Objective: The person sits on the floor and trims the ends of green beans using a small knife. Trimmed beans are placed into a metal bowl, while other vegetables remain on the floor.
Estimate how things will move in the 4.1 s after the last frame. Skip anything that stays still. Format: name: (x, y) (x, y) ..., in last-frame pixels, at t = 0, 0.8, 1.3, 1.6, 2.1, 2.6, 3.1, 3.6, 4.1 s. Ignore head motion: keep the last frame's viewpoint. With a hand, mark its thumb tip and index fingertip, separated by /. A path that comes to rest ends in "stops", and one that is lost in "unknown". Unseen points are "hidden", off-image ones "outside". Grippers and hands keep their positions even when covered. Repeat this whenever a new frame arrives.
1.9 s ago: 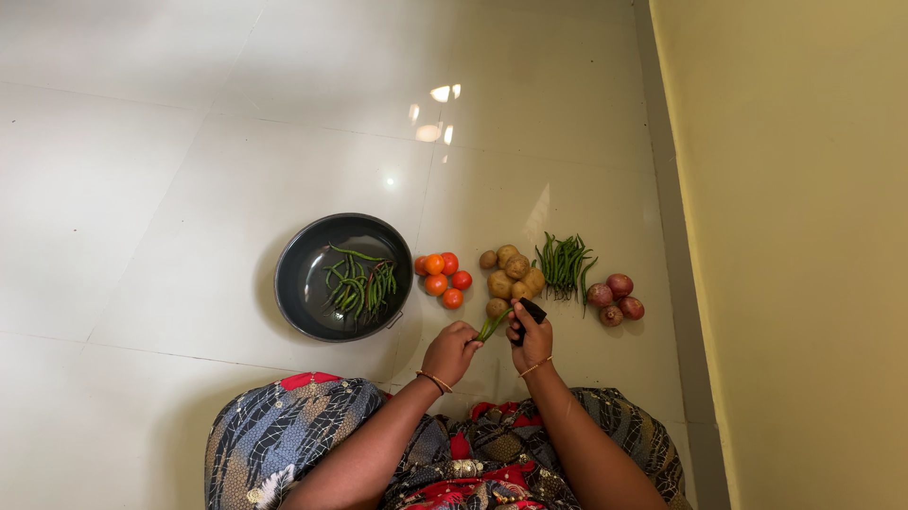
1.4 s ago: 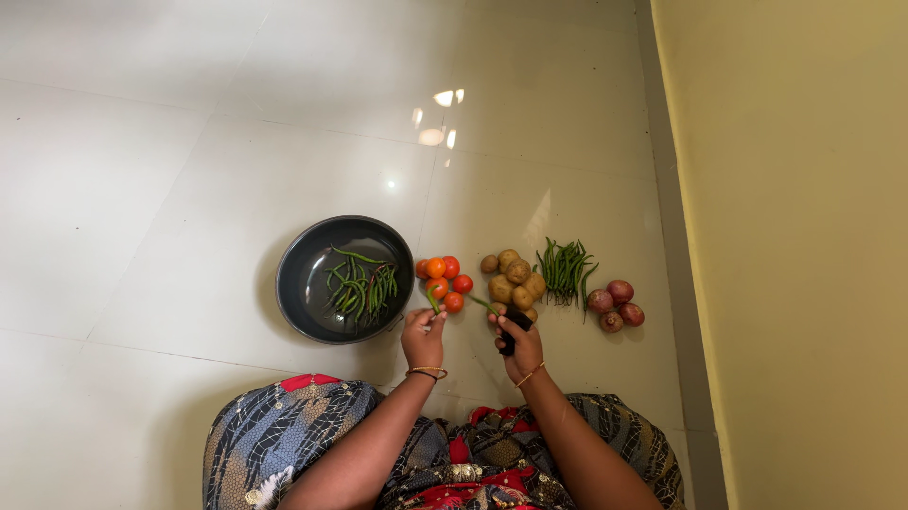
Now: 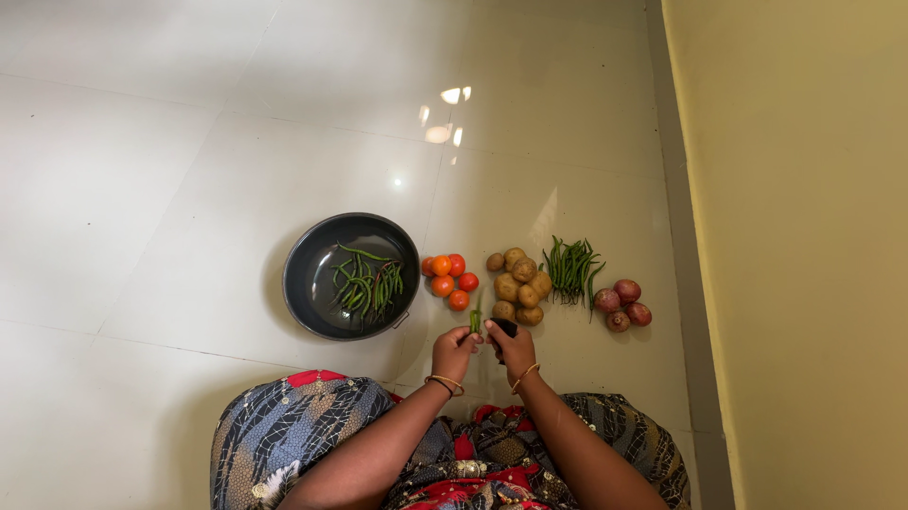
small black cloth pad: (504, 330) (505, 331) (504, 333) (505, 329) (484, 334) (481, 327) (487, 327) (496, 324) (506, 316)
pair of green chili pods: (475, 319) (480, 328) (481, 330) (480, 322) (470, 320) (480, 314) (487, 319) (489, 332) (496, 332)
left hand: (477, 335)/(481, 334) (480, 338)/(482, 343) (482, 340)/(481, 346) (479, 336)/(481, 340) (476, 337)/(476, 342) (477, 341)/(477, 343) (480, 343)/(481, 344) (484, 345)/(485, 347) (484, 348)/(484, 353)
right hand: (489, 321)/(492, 337) (489, 323)/(486, 334) (490, 322)/(493, 338) (507, 323)/(506, 321) (481, 329)/(478, 325) (481, 334)/(486, 327) (484, 330)/(491, 327) (494, 320)/(504, 324) (503, 312)/(514, 318)

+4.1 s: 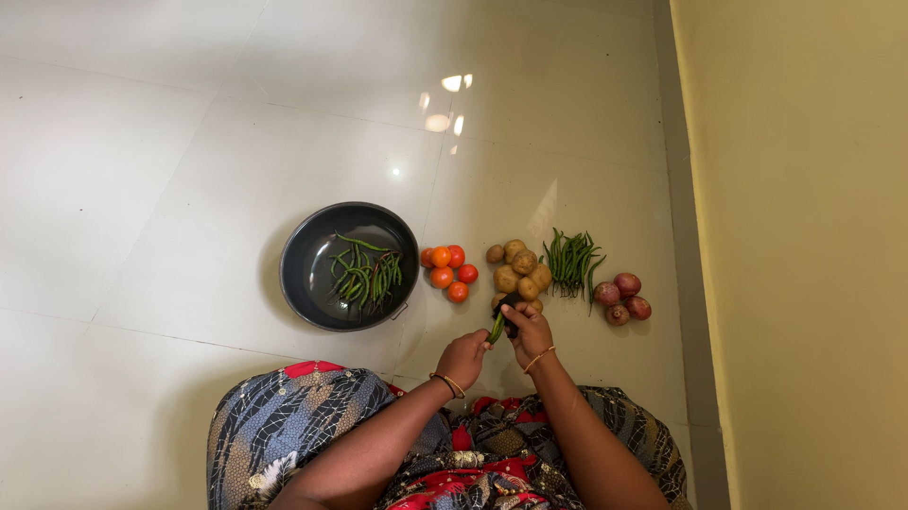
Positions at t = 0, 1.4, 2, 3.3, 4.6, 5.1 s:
small black cloth pad: (508, 310) (520, 304) (487, 318) (499, 314) (490, 320) (491, 320)
pair of green chili pods: (498, 326) (500, 323) (487, 306) (490, 328) (485, 311) (483, 331)
right hand: (505, 306)/(516, 312) (518, 300)/(528, 307) (481, 321)/(493, 323) (496, 313)/(505, 314) (483, 324)/(494, 322) (487, 318)/(497, 323)

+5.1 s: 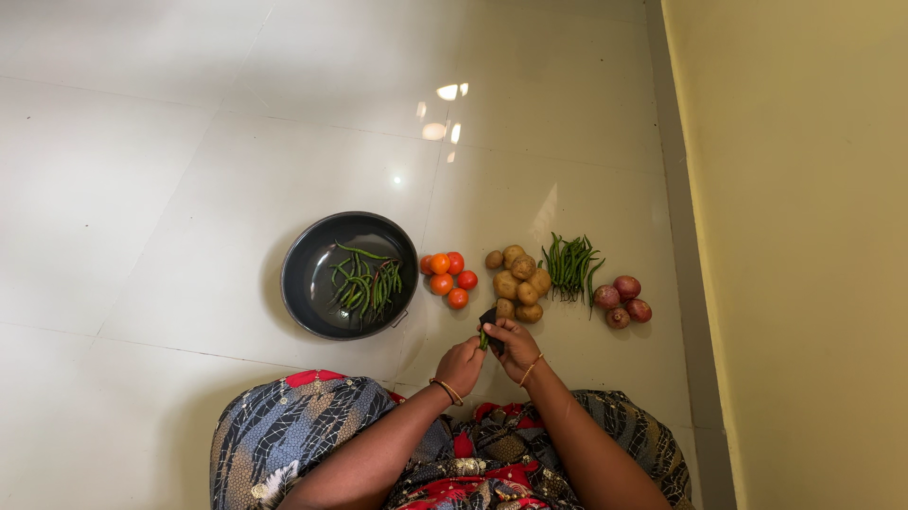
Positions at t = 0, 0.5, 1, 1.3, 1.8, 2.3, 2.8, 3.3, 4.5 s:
pair of green chili pods: (484, 337) (489, 334) (481, 335) (490, 336) (486, 332) (484, 339) (487, 336) (485, 332) (482, 319)
right hand: (488, 324)/(497, 328) (499, 316)/(505, 319) (485, 323)/(489, 330) (499, 315)/(502, 322) (497, 313)/(502, 318) (486, 324)/(502, 329) (491, 322)/(505, 327) (487, 326)/(502, 330) (480, 331)/(481, 343)

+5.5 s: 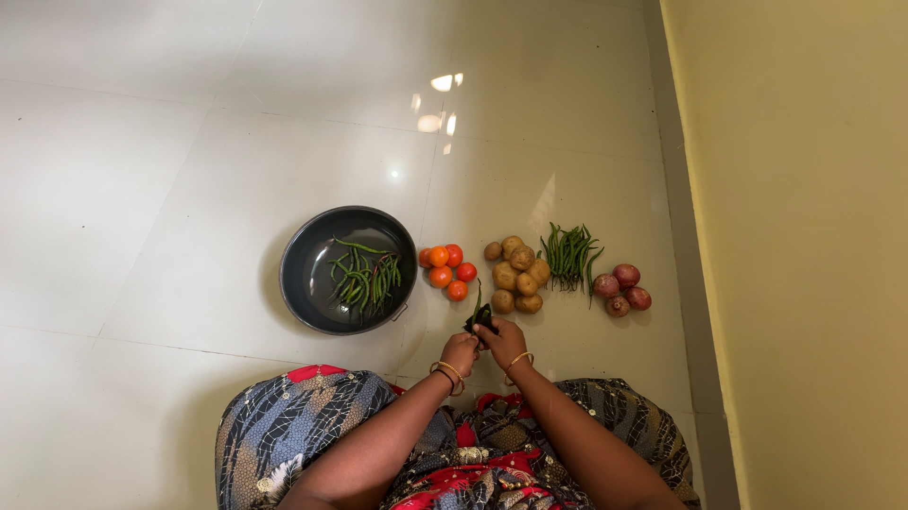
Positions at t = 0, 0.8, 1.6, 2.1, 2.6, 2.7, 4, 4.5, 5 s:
left hand: (475, 337)/(480, 350) (475, 338)/(477, 354) (465, 336)/(468, 345) (471, 340)/(473, 349) (466, 330)/(462, 345) (469, 329)/(462, 344) (472, 332)/(471, 341) stops
right hand: (476, 326)/(477, 334) (473, 325)/(473, 333) (472, 323)/(472, 331) (475, 318)/(482, 330) (480, 312)/(470, 324) (484, 310)/(468, 320) (495, 302)/(480, 308) (470, 324)/(483, 311) (475, 315)/(477, 318)

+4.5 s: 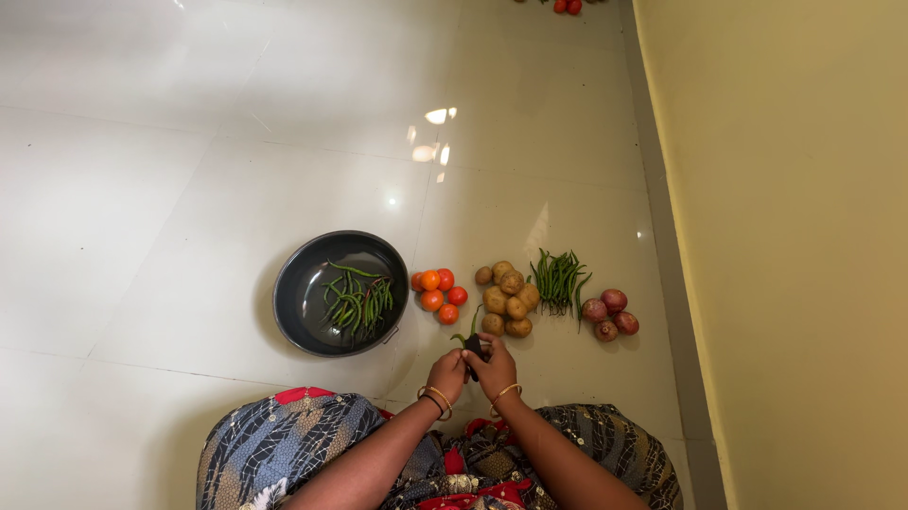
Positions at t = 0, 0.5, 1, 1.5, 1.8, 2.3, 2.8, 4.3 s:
small black cloth pad: (475, 350) (472, 349) (480, 347) (502, 333) (545, 312) (594, 287) (596, 291) (485, 354)
pair of green chili pods: (470, 333) (464, 333) (472, 339) (482, 349) (486, 348) (535, 265) (545, 265) hidden
left hand: (465, 355)/(467, 367) (469, 358)/(471, 367) (473, 359)/(473, 372) (477, 365)/(474, 377) (480, 360)/(476, 376) (544, 279)/(535, 289) (557, 289)/(551, 296) (333, 324)/(332, 320)
right hand: (466, 352)/(480, 338) (472, 342)/(474, 345) (478, 335)/(483, 342) (498, 323)/(508, 327) (549, 298)/(553, 301) (625, 279)/(598, 272) (613, 282)/(607, 281) (481, 354)/(487, 348)

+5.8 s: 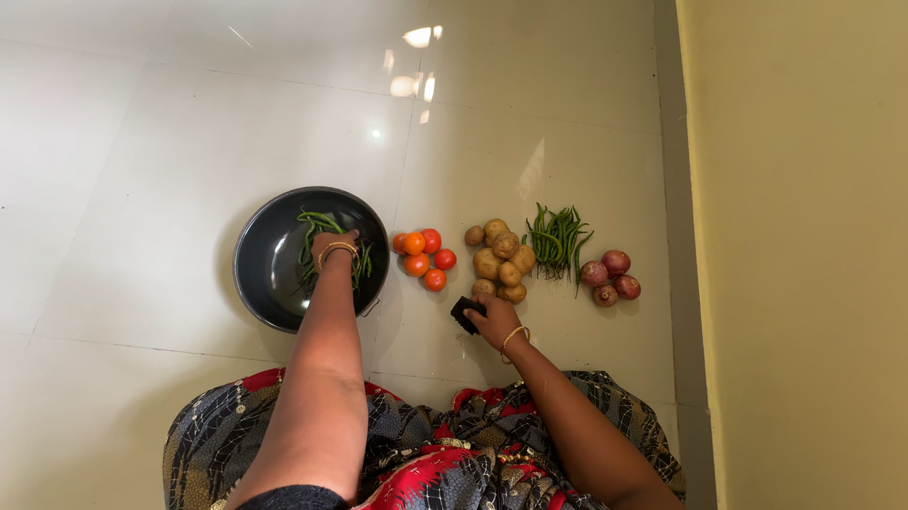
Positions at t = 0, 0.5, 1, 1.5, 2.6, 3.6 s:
small black cloth pad: (468, 313) (474, 309) (495, 292) (486, 299) (488, 293) (475, 295)
small bunch of green chili pods: (324, 221) (316, 218) (378, 230) (472, 290) (477, 288) (461, 280)
left hand: (355, 232)/(349, 247) (336, 224)/(343, 223) (391, 258)/(396, 259) (465, 314)/(468, 324) (468, 315)/(471, 317) (464, 309)/(468, 315)
right hand: (466, 312)/(469, 306) (473, 307)/(476, 302) (499, 286)/(497, 289) (476, 295)/(480, 304) (471, 297)/(473, 299) (469, 298)/(470, 292)

